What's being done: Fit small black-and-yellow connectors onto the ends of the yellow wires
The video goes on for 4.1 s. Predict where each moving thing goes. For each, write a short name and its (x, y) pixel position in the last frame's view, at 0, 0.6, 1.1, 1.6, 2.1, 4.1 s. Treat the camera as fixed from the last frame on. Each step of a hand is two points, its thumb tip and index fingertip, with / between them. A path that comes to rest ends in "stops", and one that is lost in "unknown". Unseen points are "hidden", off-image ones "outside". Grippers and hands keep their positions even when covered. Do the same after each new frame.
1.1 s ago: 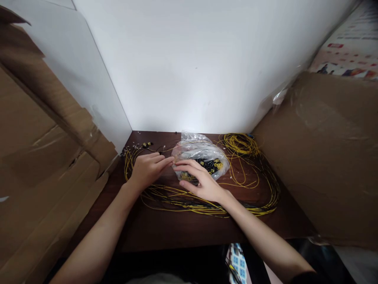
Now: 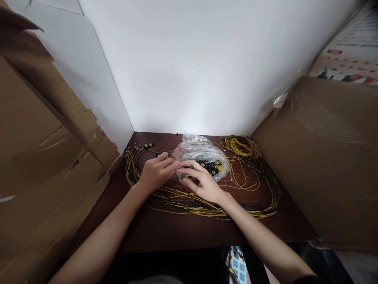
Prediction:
thin yellow wire with black strand: (178, 165) (178, 164) (175, 159) (182, 155) (184, 160) (206, 156)
left hand: (177, 166)/(179, 164) (175, 163)/(177, 162) (167, 159)/(168, 160) (160, 161)/(160, 163) (166, 162)/(162, 168) (181, 182)/(175, 188)
right hand: (186, 180)/(175, 172) (184, 179)/(175, 168) (189, 173)/(181, 165) (209, 158)/(207, 154) (203, 160)/(202, 155) (250, 142)/(236, 139)

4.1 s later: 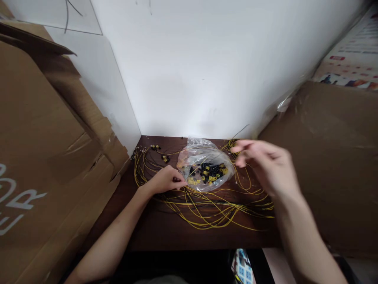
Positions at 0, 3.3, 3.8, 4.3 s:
thin yellow wire with black strand: (211, 159) (276, 140) (199, 195) (190, 200)
left hand: (187, 184)/(181, 190) (190, 202)/(200, 178) (188, 210)/(193, 199) (178, 208)/(182, 200)
right hand: (254, 147)/(240, 144) (316, 134)/(313, 140) (215, 195)/(209, 197) (204, 207)/(200, 207)

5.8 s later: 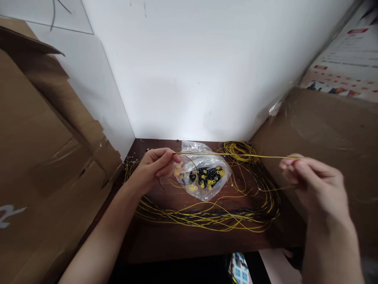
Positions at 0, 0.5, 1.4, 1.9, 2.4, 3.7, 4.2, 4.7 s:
thin yellow wire with black strand: (233, 155) (259, 161) (196, 168) (206, 160) (212, 162) (213, 162) (193, 169) (192, 167)
left hand: (174, 153)/(180, 163) (167, 165)/(168, 165) (197, 168)/(199, 172) (191, 171)/(193, 177) (190, 178)/(193, 182) (190, 171)/(190, 171) (192, 171)/(193, 169) (188, 165)/(186, 161)

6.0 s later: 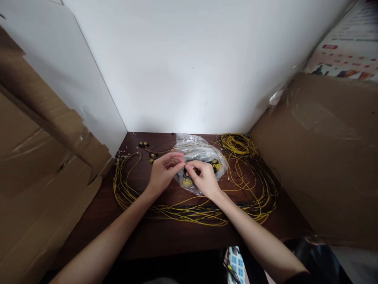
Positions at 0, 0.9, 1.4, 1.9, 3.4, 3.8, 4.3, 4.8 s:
left hand: (185, 164)/(184, 157) (186, 164)/(185, 159) (185, 163)/(184, 159) (185, 163)/(186, 161) (182, 167)/(186, 168) (183, 167)/(187, 168) (186, 165)/(188, 164) (185, 165)/(188, 163)
right hand: (187, 166)/(184, 173) (186, 168)/(181, 167) (186, 166)/(185, 168) (188, 163)/(189, 168) stops

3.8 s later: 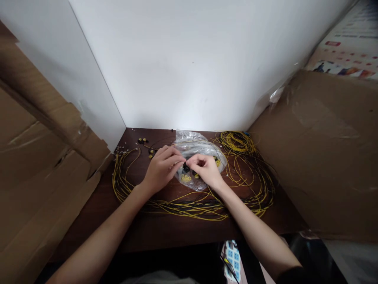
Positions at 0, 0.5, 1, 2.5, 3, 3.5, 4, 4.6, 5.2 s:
right hand: (187, 164)/(188, 167) (188, 160)/(187, 164) (187, 160)/(187, 165) (185, 162)/(185, 164) (186, 165)/(180, 160) (187, 164)/(184, 164) (185, 163)/(185, 167) (182, 167)/(182, 167) (185, 163)/(186, 167)

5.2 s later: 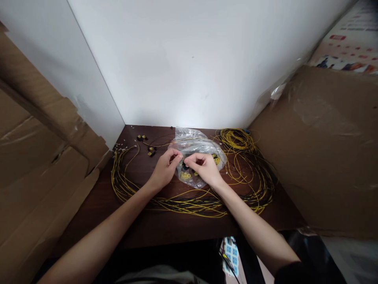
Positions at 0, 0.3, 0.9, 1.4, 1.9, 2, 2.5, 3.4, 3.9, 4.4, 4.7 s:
thin yellow wire with black strand: (183, 159) (184, 158) (185, 159) (195, 155) (191, 156) (190, 156) (190, 157) (190, 157) (190, 157) (192, 156) (188, 159)
small black-and-yellow connector: hidden hidden hidden hidden hidden hidden (186, 179) (186, 183) (186, 184) (181, 160) (181, 158)
left hand: (182, 156)/(182, 161) (183, 157)/(184, 160) (183, 157)/(184, 161) (188, 166)/(191, 166) (189, 170)/(192, 171) (189, 170)/(192, 172) (189, 173)/(191, 176) (188, 179)/(191, 182) (188, 182)/(192, 183) (184, 162)/(186, 158) (183, 160)/(187, 156)
right hand: (184, 160)/(185, 165) (185, 160)/(183, 162) (185, 160)/(184, 162) (194, 152)/(195, 157) (190, 155)/(191, 159) (190, 155)/(190, 159) (189, 156)/(189, 160) (188, 156)/(190, 161) (189, 156)/(190, 160) (190, 155)/(191, 159) (187, 160)/(189, 163)

